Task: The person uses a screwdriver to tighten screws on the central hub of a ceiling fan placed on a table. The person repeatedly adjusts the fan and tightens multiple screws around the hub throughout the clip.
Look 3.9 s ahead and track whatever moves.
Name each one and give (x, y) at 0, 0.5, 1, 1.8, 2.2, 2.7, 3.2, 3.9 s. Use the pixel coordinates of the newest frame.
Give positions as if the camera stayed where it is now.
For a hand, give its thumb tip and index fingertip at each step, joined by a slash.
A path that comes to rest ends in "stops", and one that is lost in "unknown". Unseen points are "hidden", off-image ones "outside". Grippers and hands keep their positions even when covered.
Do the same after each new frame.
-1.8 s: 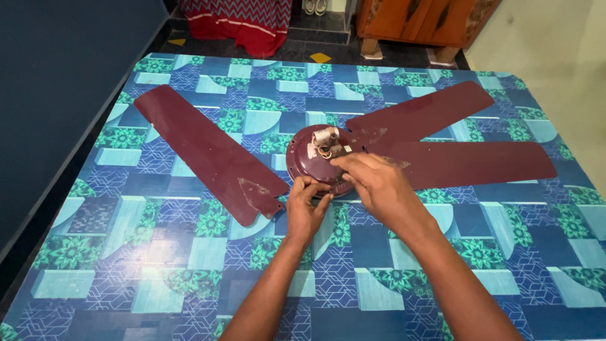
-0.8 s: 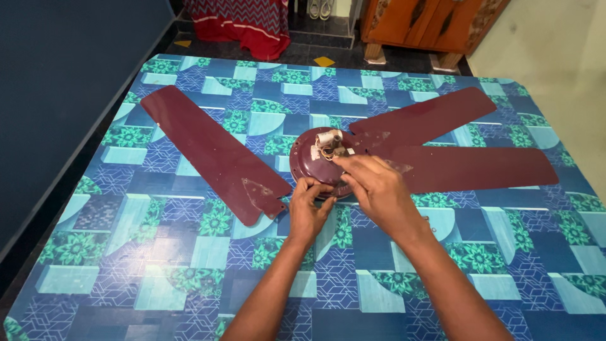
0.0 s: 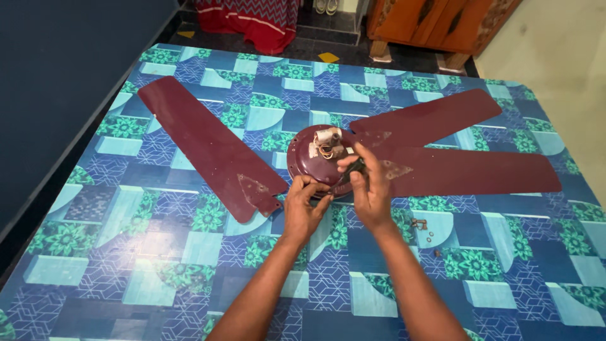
green-handled screwdriver: (348, 173) (346, 175) (344, 171) (356, 166) (358, 177) (365, 176) stops
right hand: (353, 169)/(357, 143) (339, 180)/(346, 168) (338, 181)/(332, 175) (342, 179)/(337, 179) (341, 186)/(338, 184) (341, 184)/(344, 182) stops

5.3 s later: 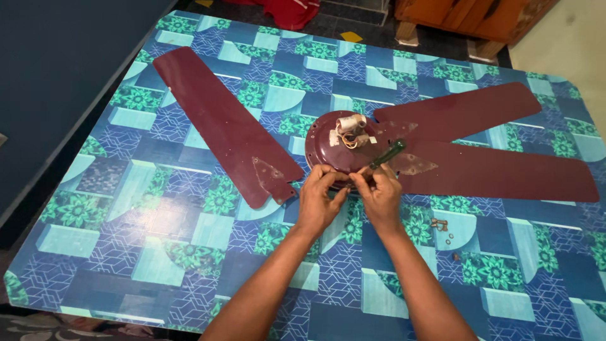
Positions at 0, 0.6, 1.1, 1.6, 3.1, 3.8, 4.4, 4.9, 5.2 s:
green-handled screwdriver: (374, 165) (377, 167) (371, 163) (372, 163) (356, 158) (362, 161) (366, 165) (367, 165) hidden
left hand: (348, 190)/(345, 176) (347, 188)/(346, 178) (346, 190)/(346, 178) (340, 175)/(343, 166) (352, 171)/(347, 171) (346, 179)/(353, 175) (345, 184)/(355, 175) (343, 185)/(354, 175) (341, 181)/(352, 174)
right hand: (353, 173)/(360, 174) (356, 174)/(358, 175) (349, 175)/(359, 178) (349, 177)/(360, 180) (374, 167)/(372, 133) (356, 169)/(364, 148) (362, 167)/(369, 151) (361, 166)/(372, 153) (365, 170)/(377, 161)

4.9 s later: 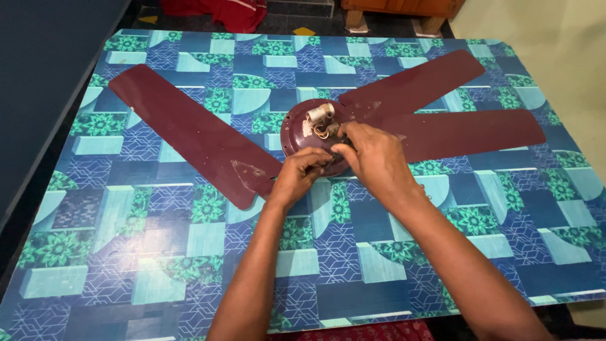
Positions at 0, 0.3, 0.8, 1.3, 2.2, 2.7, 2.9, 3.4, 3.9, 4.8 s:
green-handled screwdriver: (341, 145) hidden hidden hidden hidden hidden hidden hidden (365, 141) (364, 141)
left hand: (322, 171)/(331, 160) (319, 168)/(329, 159) (327, 179)/(336, 149) (328, 180)/(336, 152) (326, 181)/(333, 149) (313, 167)/(333, 141) (315, 168)/(334, 142) (320, 167)/(334, 142) (334, 170)/(327, 141) (304, 161)/(308, 140)
right hand: (335, 147)/(343, 133) (340, 150)/(349, 139) (346, 151)/(350, 139) (342, 146)/(352, 138) (348, 142)/(359, 135) (362, 154)/(355, 148) (362, 150)/(350, 148) (353, 153)/(357, 150) (380, 155)/(370, 138) (372, 146)/(370, 137)

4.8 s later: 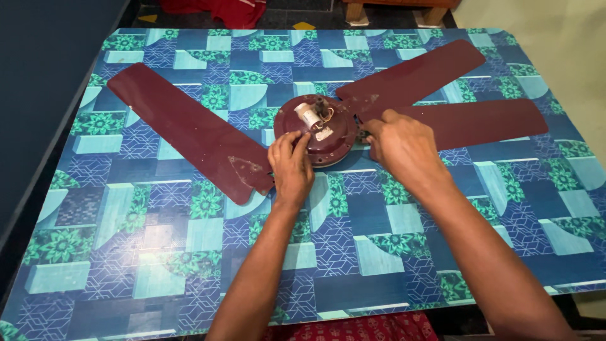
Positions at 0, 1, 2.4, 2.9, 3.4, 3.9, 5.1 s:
green-handled screwdriver: (363, 135) (385, 190) (368, 181) stops
left hand: (303, 156)/(307, 135) (378, 198)/(385, 195) (404, 198)/(415, 187) (448, 249)/(446, 211) (437, 227)/(427, 189) (425, 217)/(420, 188) (321, 172)/(317, 155)
right hand: (370, 141)/(369, 131) (411, 187)/(409, 175) (450, 172)/(443, 173) (455, 171)/(448, 171) (454, 171)/(445, 171) (450, 167)/(441, 168) (331, 157)/(330, 151)

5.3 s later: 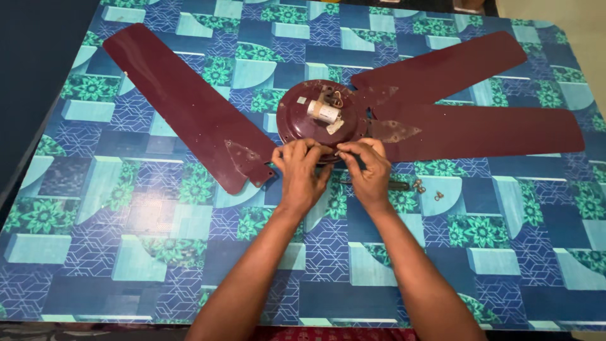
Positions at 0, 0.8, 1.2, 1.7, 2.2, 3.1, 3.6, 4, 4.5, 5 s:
green-handled screwdriver: (381, 185) (381, 185) (381, 185) (381, 185) (381, 185) (367, 168) (365, 157) (380, 156) (378, 152) (372, 144)
left hand: (330, 167)/(329, 151) (330, 168)/(328, 150) (330, 168)/(328, 151) (329, 167)/(328, 150) (328, 167)/(327, 151) (335, 177)/(337, 174) (338, 166)/(336, 162) (331, 162)/(327, 151) (332, 164)/(332, 152) (333, 165)/(331, 155)
right hand: (342, 153)/(342, 147) (340, 159)/(337, 153) (340, 157)/(338, 152) (340, 159)/(338, 153) (351, 163)/(338, 154) (406, 137)/(399, 132) (345, 163)/(348, 151) (363, 153)/(366, 144) (364, 151)/(400, 124) (358, 145)/(384, 115)

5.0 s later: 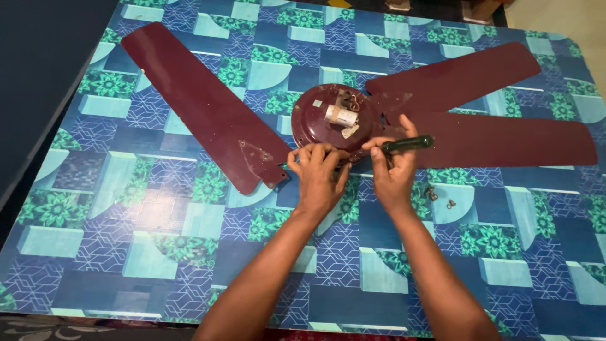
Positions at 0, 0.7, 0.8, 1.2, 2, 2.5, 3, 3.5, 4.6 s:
green-handled screwdriver: (387, 147) (392, 147) (388, 147) (383, 147) (371, 147) (369, 147) (374, 144) (372, 148) (355, 143)
right hand: (374, 147)/(402, 118) (379, 151)/(408, 127) (376, 152)/(402, 129) (371, 152)/(396, 130) (358, 150)/(361, 148) (354, 152)/(361, 149) (357, 151)/(359, 147) (349, 155)/(359, 152) (364, 145)/(361, 129)

